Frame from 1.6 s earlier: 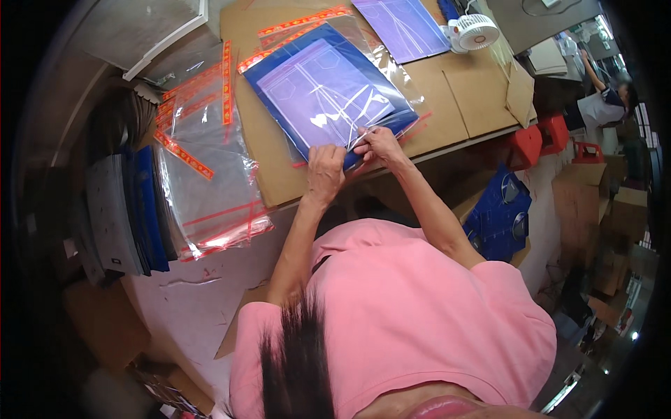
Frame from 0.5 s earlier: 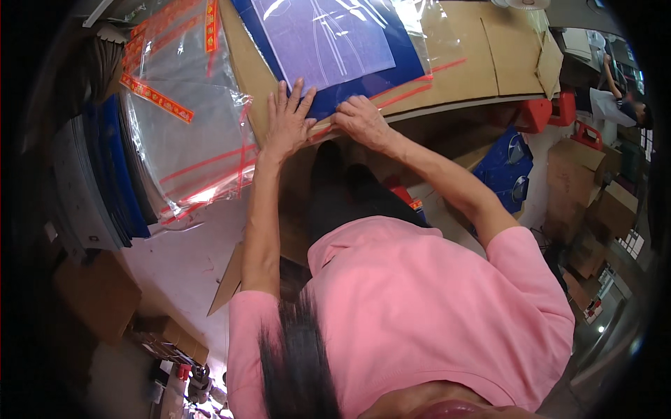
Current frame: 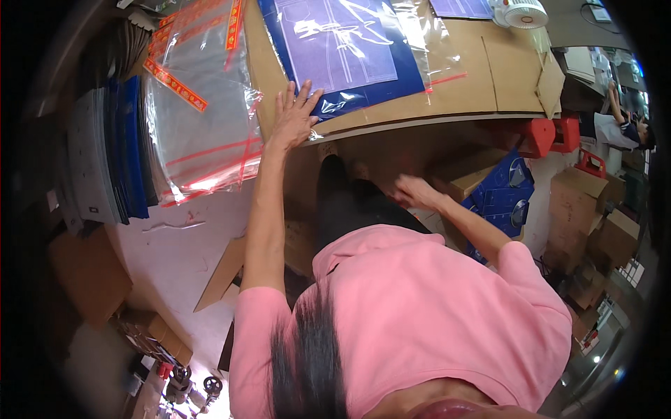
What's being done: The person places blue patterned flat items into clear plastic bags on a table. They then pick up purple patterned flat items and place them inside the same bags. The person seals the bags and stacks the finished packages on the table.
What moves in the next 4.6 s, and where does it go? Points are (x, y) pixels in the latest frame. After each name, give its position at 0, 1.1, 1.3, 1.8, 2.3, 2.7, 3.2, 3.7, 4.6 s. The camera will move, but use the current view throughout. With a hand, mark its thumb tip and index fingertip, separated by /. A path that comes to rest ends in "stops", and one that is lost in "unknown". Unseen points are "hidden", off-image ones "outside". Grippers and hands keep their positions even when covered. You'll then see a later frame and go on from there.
clear bag packed with blue paper shirt and purple paper trousers: (341, 47) (345, 43) (353, 42) (390, 55) (499, 98) (561, 232) (420, 300) (407, 269) (407, 262)
left hand: (315, 117)/(319, 90) (295, 128)/(288, 129) (293, 132)/(286, 127) (274, 117)/(271, 112) (300, 37)/(302, 20) (445, 70)/(461, 52) (415, 122)/(436, 113) (402, 114)/(417, 106) (346, 127)/(355, 115)
right hand: (399, 196)/(400, 192) (413, 105)/(413, 104) (413, 107)/(419, 98) (407, 84)/(408, 79) (399, 89)/(411, 67) (489, 164)/(470, 154) (381, 281)/(380, 272) (381, 230)/(383, 224) (475, 220)/(472, 215)

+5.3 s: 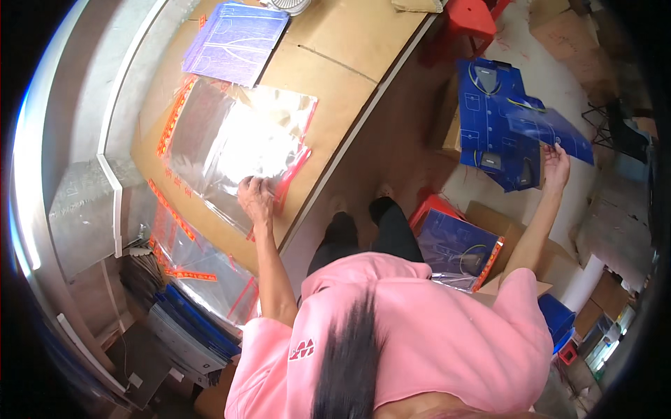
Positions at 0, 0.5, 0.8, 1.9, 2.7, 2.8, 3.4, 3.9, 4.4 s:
blue paper shirt: (547, 130) (380, 159) (368, 154) (364, 186) (372, 186) (360, 198) (339, 213) (316, 231) (339, 241)
clear plastic bag with orange header: (233, 152) (231, 159) (227, 157) (224, 152) (225, 145) (223, 148) (232, 144) (227, 143) (253, 111)
left hand: (266, 182)/(262, 181) (273, 162)/(270, 159) (254, 154)/(260, 152) (257, 151)/(256, 147) (259, 148)/(258, 145) (265, 149)/(263, 145) (296, 158)/(284, 138) (290, 133)/(290, 125) (270, 129)/(271, 128)
right hand: (556, 146)/(557, 141) (431, 210)/(430, 198) (407, 188)/(404, 182) (430, 230)/(431, 209) (421, 229)/(423, 215) (409, 231)/(407, 221) (381, 177)/(386, 158) (341, 185)/(339, 166) (323, 183)/(319, 167)

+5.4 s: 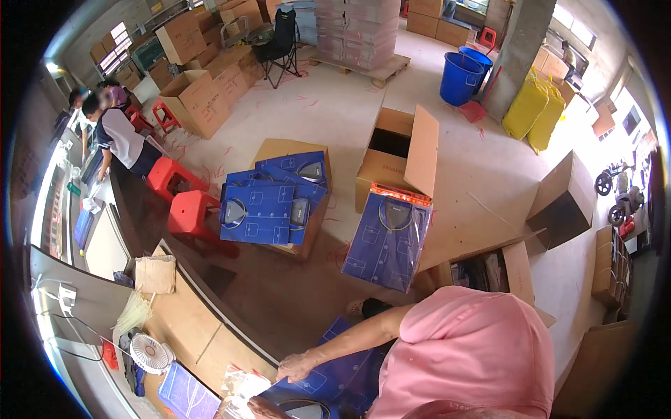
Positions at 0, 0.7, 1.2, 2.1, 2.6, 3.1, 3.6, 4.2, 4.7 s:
blue paper shirt: (327, 379) (325, 383) (316, 394) (321, 390) (318, 392) (317, 393) (302, 407) stops
clear plastic bag with orange header: (239, 398) (240, 398) outside outside outside outside outside outside outside
left hand: (258, 404)/(249, 398) (236, 376)/(230, 378) (255, 417)/(253, 415) outside outside outside outside outside outside
right hand: (292, 382)/(284, 381) (286, 385)/(275, 382) (272, 378)/(261, 377) (238, 381)/(241, 384) (253, 385)/(259, 381) (243, 390)/(249, 387) (245, 387)/(252, 384) (263, 386)/(266, 382) (251, 389)/(256, 387)

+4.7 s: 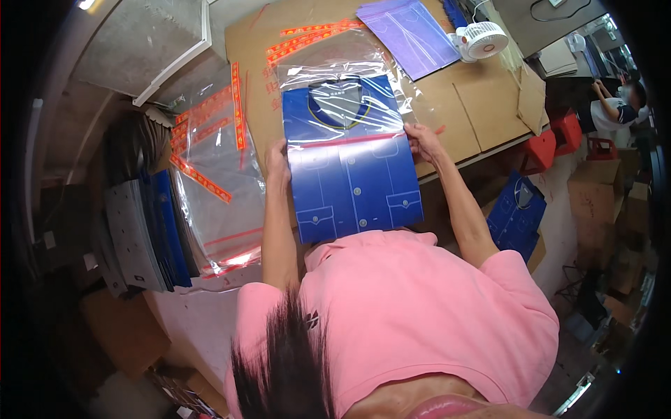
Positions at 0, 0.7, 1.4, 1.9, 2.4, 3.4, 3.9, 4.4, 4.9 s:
blue paper shirt: (351, 160) (347, 149) (348, 148) (333, 162) (333, 151) (365, 57) (320, 108) stops
clear plastic bag with orange header: (338, 92) (333, 88) (337, 99) (328, 122) (332, 145) (352, 54) (319, 103) stops
left hand: (284, 138)/(288, 138) (281, 134)/(283, 136) (289, 154)/(292, 155) (276, 171)/(278, 173) (284, 223)/(289, 223) (342, 159)/(338, 133) (306, 148)/(300, 134) (260, 143)/(250, 125) (321, 160)/(316, 147)
right hand: (405, 124)/(404, 130) (400, 124)/(398, 135) (398, 114)/(394, 121) (387, 157)/(390, 165) (405, 204)/(405, 211) (401, 118)/(396, 114) (365, 156)/(361, 137) (401, 69)/(406, 68) (428, 70)/(434, 70)

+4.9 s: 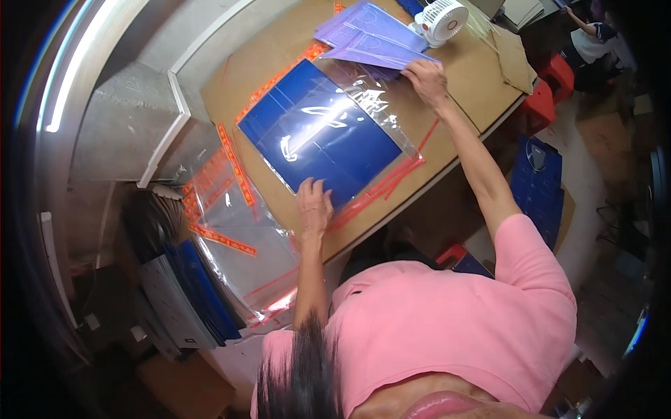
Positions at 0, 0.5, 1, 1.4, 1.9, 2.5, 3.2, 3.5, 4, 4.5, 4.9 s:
clear plastic bag with orange header: (320, 136) (320, 136) (322, 142) (328, 142) (324, 147) (322, 144) (317, 140) (315, 141) (319, 139) (324, 147) (321, 150)
purple paper trousers: (377, 51) (421, 153) (427, 206) (416, 238) (415, 199) (409, 194) (415, 192) (417, 191) (408, 197) (333, 171) (313, 155)
left hand: (329, 193)/(321, 181) (346, 200)/(333, 186) (349, 194)/(343, 188) (341, 184)/(336, 182) (346, 186)/(343, 184) (346, 187)/(344, 185) (347, 185)/(346, 183) (350, 183)/(347, 181) (350, 181)/(347, 181) (361, 191)/(362, 179) (363, 200)/(363, 187)
right hand: (404, 73)/(410, 70) (465, 165)/(490, 170) (459, 210)/(453, 204) (446, 224)/(438, 221) (449, 204)/(446, 198) (448, 196)/(447, 191) (459, 198)/(453, 193) (454, 208)/(444, 210) (452, 211)/(447, 206) (378, 186)/(370, 182) (358, 173)/(360, 177)

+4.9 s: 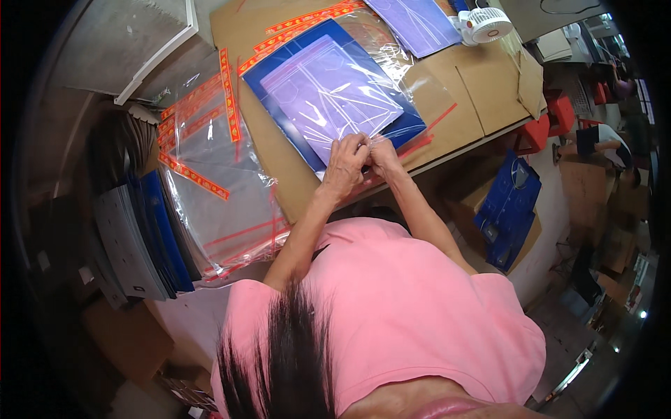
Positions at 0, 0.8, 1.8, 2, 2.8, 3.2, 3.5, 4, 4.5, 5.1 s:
blue paper shirt: (332, 100) (332, 100) (332, 100) (332, 100) (332, 100) (332, 100) (332, 100) (327, 114) (332, 118) (472, 200)
clear plastic bag with orange header: (332, 100) (332, 121) (331, 114) (329, 112) (327, 127) (326, 132) (328, 128) (326, 111) (326, 114) (448, 168)
purple paper trousers: (331, 100) (334, 138) (334, 138) (334, 138) (334, 138) (334, 138) (334, 138) (334, 122) (346, 125) (486, 245)
left hand: (363, 162)/(368, 149) (322, 179)/(319, 150) (327, 176)/(322, 147) (329, 196)/(330, 167) (315, 219)/(314, 215) (315, 217)/(315, 210) (310, 210)/(308, 209) (303, 195)/(298, 190) (302, 179)/(295, 184) (470, 307)/(471, 294)
right hand: (359, 134)/(359, 139) (336, 198)/(335, 192) (411, 280)/(414, 279) (434, 254)/(435, 247) (415, 177)/(404, 161) (413, 176)/(407, 167) (412, 164)/(410, 160) (405, 138)/(412, 137) (405, 172)/(408, 163) (437, 249)/(467, 238)

